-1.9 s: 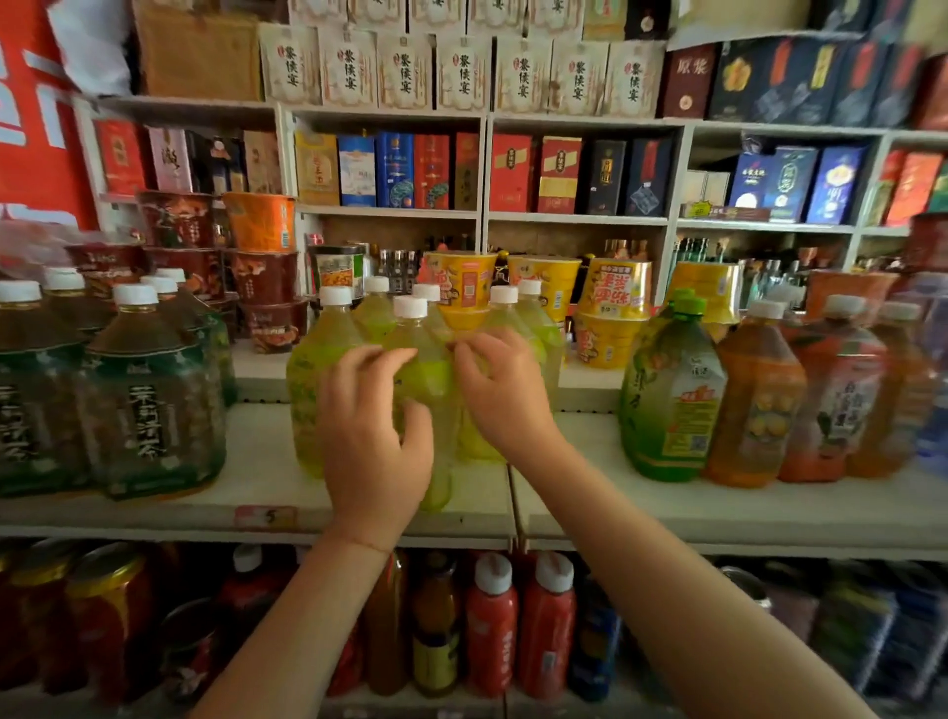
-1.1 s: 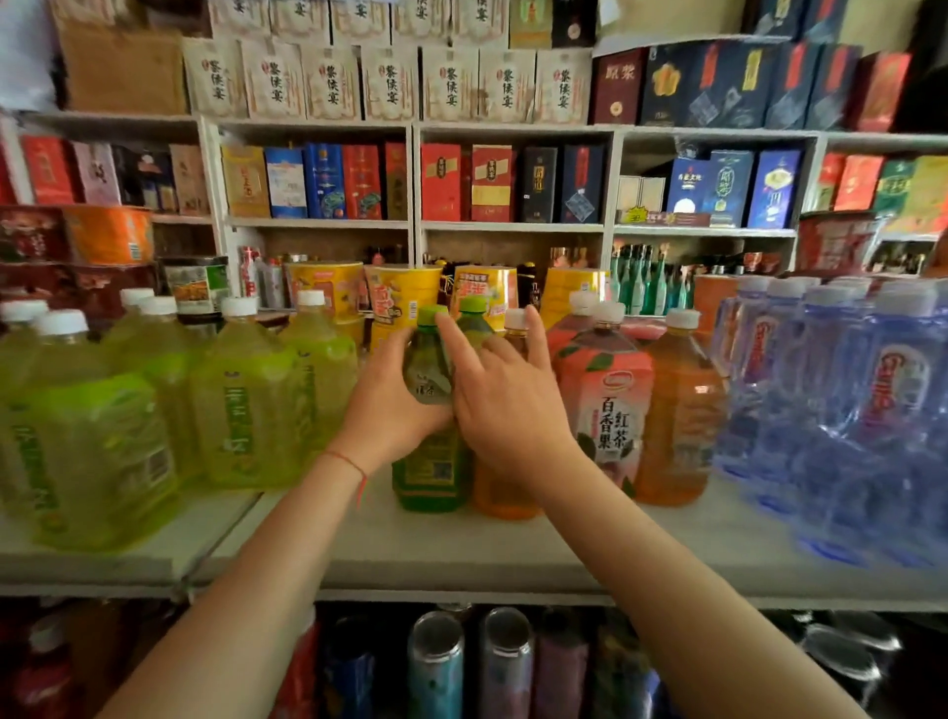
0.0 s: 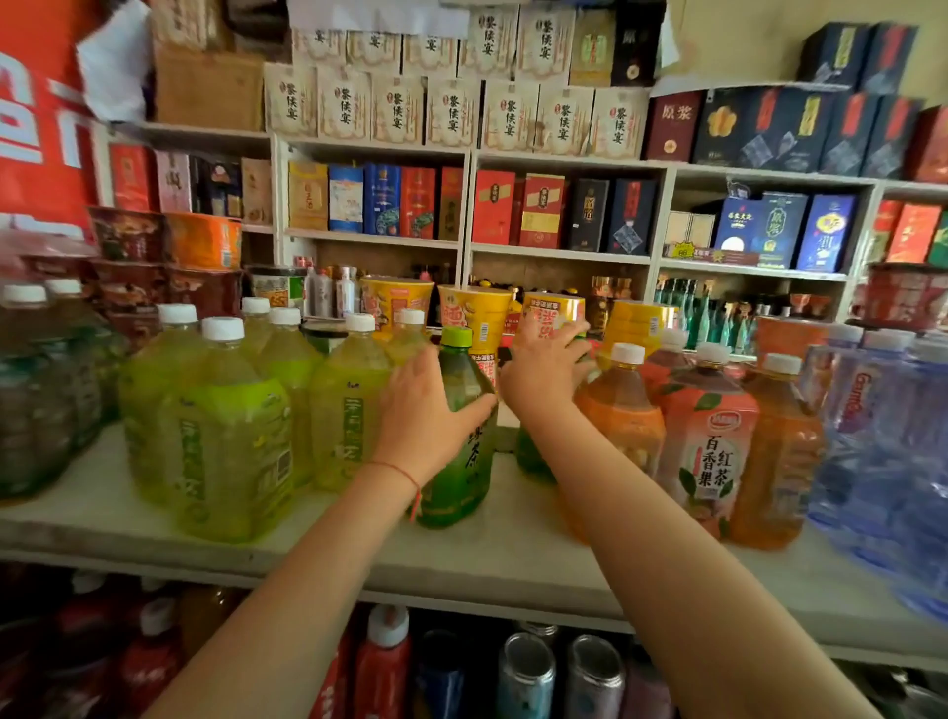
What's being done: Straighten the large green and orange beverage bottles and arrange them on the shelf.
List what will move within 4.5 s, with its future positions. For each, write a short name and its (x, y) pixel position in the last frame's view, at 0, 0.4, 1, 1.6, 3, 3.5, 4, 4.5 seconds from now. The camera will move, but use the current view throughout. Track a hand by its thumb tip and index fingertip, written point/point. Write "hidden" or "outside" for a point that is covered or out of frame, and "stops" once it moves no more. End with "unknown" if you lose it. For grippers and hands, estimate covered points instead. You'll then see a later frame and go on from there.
green tea bottle with green cap: (456, 434) (451, 433) (457, 453) (478, 464) stops
green tea bottle with green cap: (539, 422) (533, 411) (523, 416) (515, 417) stops
orange tea bottle with white cap: (619, 433) (619, 433) (619, 433) (604, 448) (852, 525) (878, 522) (861, 510) (876, 494)
red passion fruit tea bottle: (705, 442) (705, 442) (705, 442) (705, 442) (705, 442) (698, 454) (705, 457) (600, 463)
red passion fruit tea bottle: (665, 371) (665, 371) (665, 371) hidden hidden hidden hidden (663, 423)
left hand: (494, 392)/(444, 352) (489, 392)/(433, 345) (496, 419)/(469, 357) (527, 374)/(514, 325) (850, 501)/(763, 425) (764, 388)/(697, 354) (741, 364)/(716, 386) (636, 351)/(611, 384)
right hand: (520, 362)/(539, 319) (521, 331)/(546, 327) (498, 333)/(507, 340) (608, 328)/(621, 323) (783, 382)/(773, 381) (821, 396)/(816, 411) (829, 390)/(816, 402) (681, 388)/(690, 358)

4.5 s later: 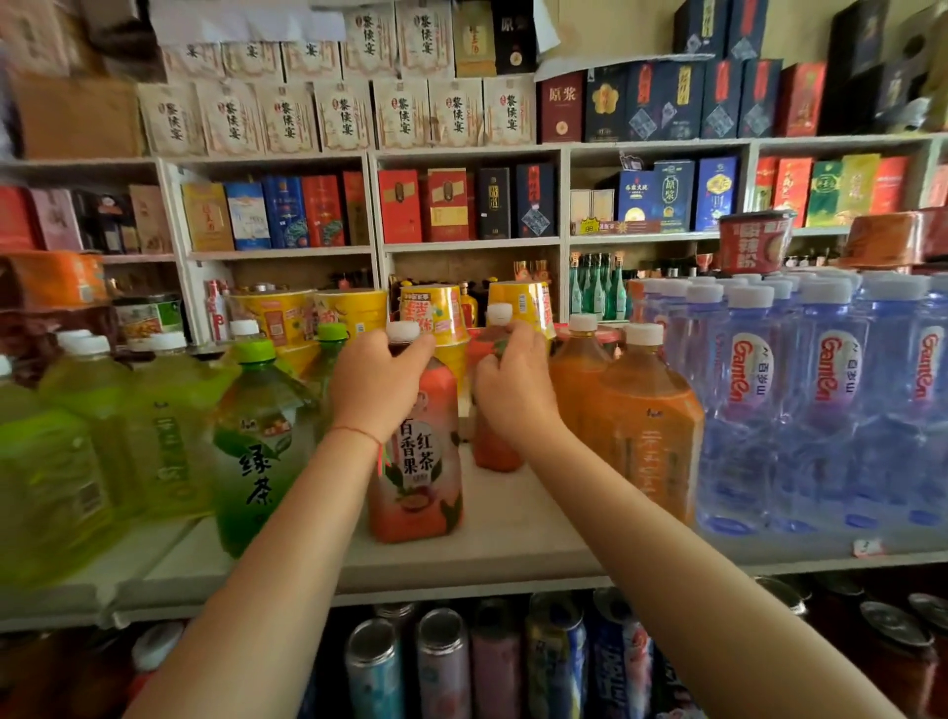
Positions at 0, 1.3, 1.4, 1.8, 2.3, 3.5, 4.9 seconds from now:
orange tea bottle with white cap: (640, 433) (640, 433) (640, 433) (640, 433) (640, 433) (556, 428) (400, 442)
orange tea bottle with white cap: (579, 388) (579, 388) (579, 388) (579, 388) (579, 388) hidden (591, 415)
red passion fruit tea bottle: (415, 440) (404, 435) (404, 436) (409, 434) (458, 435) (491, 444) (524, 425)
red passion fruit tea bottle: (498, 393) (489, 414) (487, 415) (487, 416) (506, 399) hidden (507, 360)
left hand: (430, 329)/(417, 363) (436, 371)/(378, 349) (453, 400)/(368, 355) (456, 413)/(366, 356) (501, 428)/(437, 384) (439, 376)/(463, 376) (538, 368)/(472, 350)
right hand: (490, 357)/(503, 328) (459, 319)/(481, 347) (461, 318)/(480, 329) (461, 321)/(496, 338) (480, 318)/(490, 323) (515, 273)/(527, 289) (565, 333)/(580, 324)

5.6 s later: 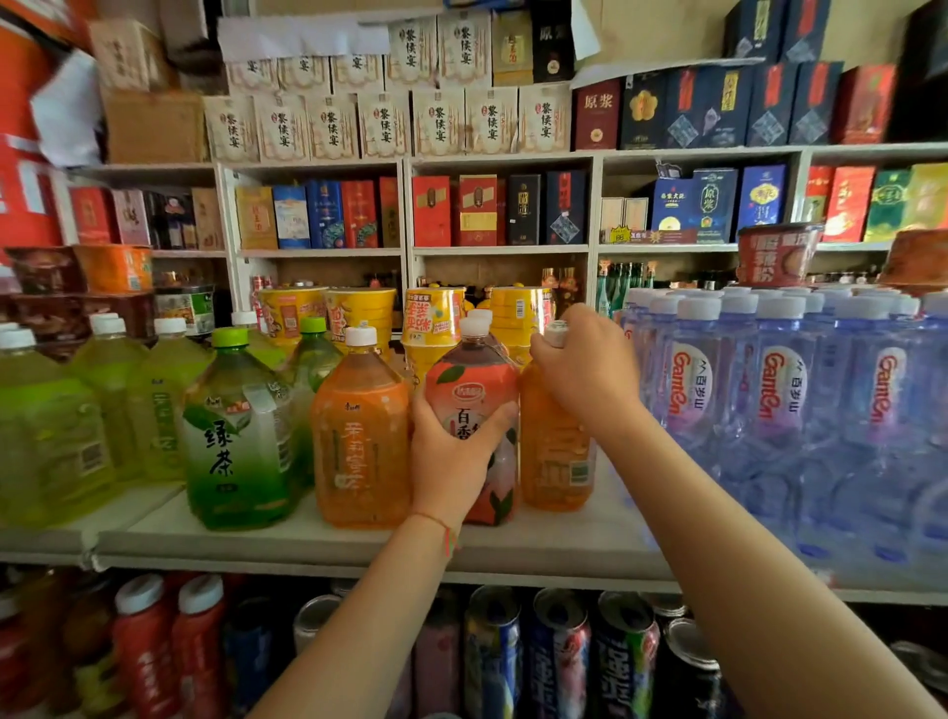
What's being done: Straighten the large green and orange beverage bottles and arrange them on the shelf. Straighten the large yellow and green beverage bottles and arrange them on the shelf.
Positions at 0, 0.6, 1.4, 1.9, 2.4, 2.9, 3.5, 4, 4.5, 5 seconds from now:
orange tea bottle with white cap: (558, 427) (557, 440) (475, 436) (449, 412) (425, 401) (417, 387) stops
red passion fruit tea bottle: (474, 422) (487, 431) (529, 430) (529, 430) (529, 430) (522, 425) (564, 439) (563, 437) (556, 448) (565, 436)
red passion fruit tea bottle: (458, 360) (458, 360) (458, 360) (458, 360) (458, 360) (458, 360) (491, 398) (505, 407) (528, 397) (537, 352)
left hand: (515, 400)/(441, 371) (495, 377)/(495, 385) (398, 378)/(413, 382) (413, 405)/(350, 304) (409, 400)/(346, 305) (477, 382)/(478, 350) (507, 335)/(476, 321) (531, 352)/(515, 332) (556, 338)/(547, 356) (531, 353)/(576, 371)
right hand: (542, 330)/(557, 337) (508, 313)/(521, 307) (449, 322)/(462, 320) (427, 299)/(442, 300) (396, 321)/(404, 317) (491, 282)/(503, 297) (552, 331)/(566, 338) (554, 328)/(571, 339) (548, 328)/(574, 342) (594, 375)/(579, 394)

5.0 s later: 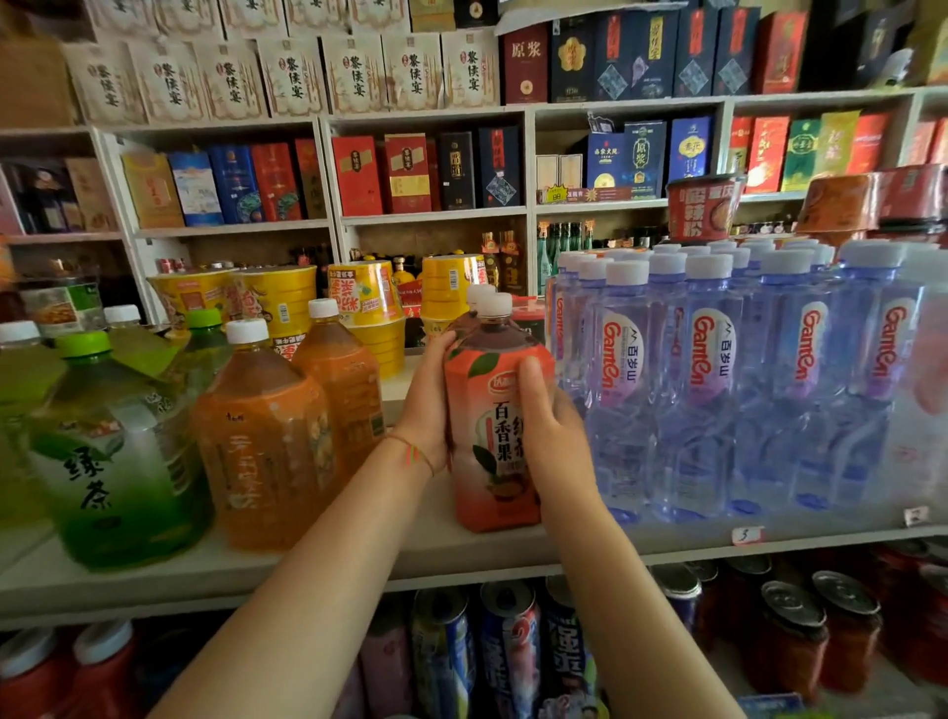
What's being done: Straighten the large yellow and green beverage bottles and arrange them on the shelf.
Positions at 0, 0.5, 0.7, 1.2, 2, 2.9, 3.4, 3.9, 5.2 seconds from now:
orange tea bottle with white cap: (264, 442) (264, 442) (264, 442) (264, 442) (264, 442) (250, 464) (239, 463) (246, 462) (360, 445)
orange tea bottle with white cap: (341, 385) (341, 385) (341, 385) (341, 385) (341, 385) (343, 390) (360, 389) (391, 409) (345, 353)
red passion fruit tea bottle: (498, 422) (501, 427) (508, 433) (513, 432) stops
red passion fruit tea bottle: (467, 329) (476, 326) (482, 329) (483, 332) (460, 366) stops
left hand: (459, 332)/(508, 347) (463, 335)/(504, 350) (470, 342)/(513, 358) (466, 347)/(515, 362) (241, 408)/(207, 366) (288, 381)/(242, 300) (280, 384)/(239, 311) (282, 382)/(239, 311) (311, 372)/(356, 404)
right hand: (523, 353)/(512, 373) (490, 387)/(506, 387) (504, 394)/(518, 388) (516, 393)/(535, 381) (333, 439)/(346, 387) (335, 385)/(364, 356) (289, 398)/(373, 356) (361, 408)/(419, 354) (407, 394)/(381, 414)

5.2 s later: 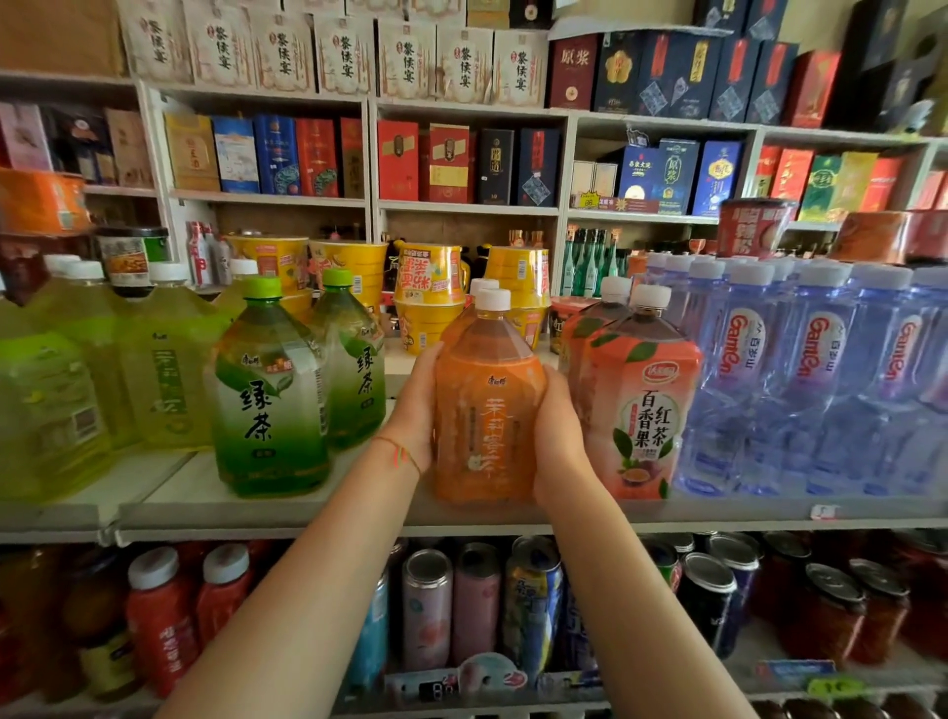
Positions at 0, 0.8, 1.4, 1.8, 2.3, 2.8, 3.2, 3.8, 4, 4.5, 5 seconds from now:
green tea bottle with green cap: (271, 393) (271, 393) (271, 393) (284, 387) (214, 392) (209, 394) (205, 396) (323, 397) (350, 393) (353, 395) (357, 398)
green tea bottle with green cap: (348, 363) (348, 363) (348, 363) (348, 363) (344, 362) (353, 366) (351, 369) (330, 335) (322, 323) (328, 326) (336, 345)
orange tea bottle with white cap: (487, 405) (503, 405) (521, 403) stops
orange tea bottle with white cap: (462, 323) (479, 327) (476, 354) stops
left hand: (448, 336)/(492, 368) (467, 340)/(515, 369) (371, 331)/(371, 321) (319, 390)/(226, 293) (242, 353)/(162, 291) (238, 357)/(171, 303) (216, 351)/(173, 313) (269, 332)/(292, 333) (277, 318)/(335, 341) (315, 346)/(366, 373) (320, 351)/(361, 378)
right hand: (539, 363)/(501, 380) (575, 366)/(535, 384) (425, 394)/(420, 337) (331, 430)/(321, 398) (307, 365)/(405, 330) (301, 378)/(404, 335) (294, 382)/(403, 341) (390, 373)/(354, 376) (404, 370)/(361, 379) (404, 370)/(354, 382) (409, 347)/(414, 333)

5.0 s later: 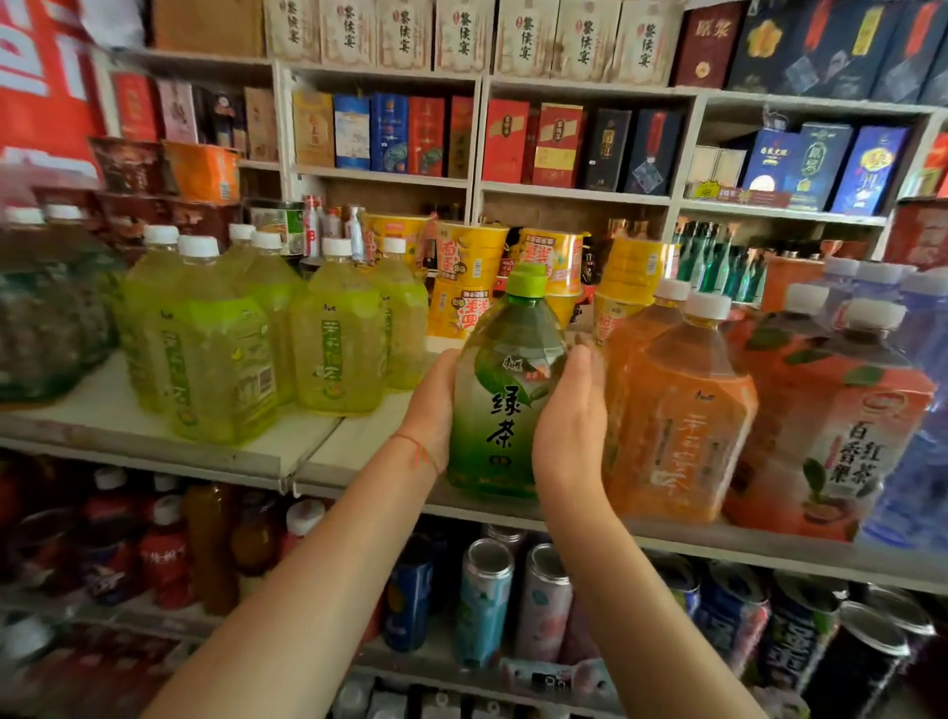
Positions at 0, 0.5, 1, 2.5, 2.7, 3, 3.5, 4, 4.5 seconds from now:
yellow-green drink bottle with white cap: (339, 331) (339, 331) (340, 335) (281, 365) (282, 363) (283, 359) (288, 361) (278, 364) (354, 370)
yellow-green drink bottle with white cap: (401, 314) (401, 314) (401, 314) (383, 304) (387, 303) (393, 301) (402, 346) (392, 347) hidden
left hand: (475, 338)/(502, 368) (279, 311)/(287, 302) (237, 330)/(226, 288) (324, 305)/(307, 297) (320, 303)/(306, 299) (319, 299)/(307, 296) (321, 312)/(316, 292) (315, 354)/(252, 235) (338, 411)/(317, 344)
right hand: (580, 345)/(571, 330) (346, 370)/(355, 335) (281, 322)/(377, 300) (385, 292)/(420, 295) unknown

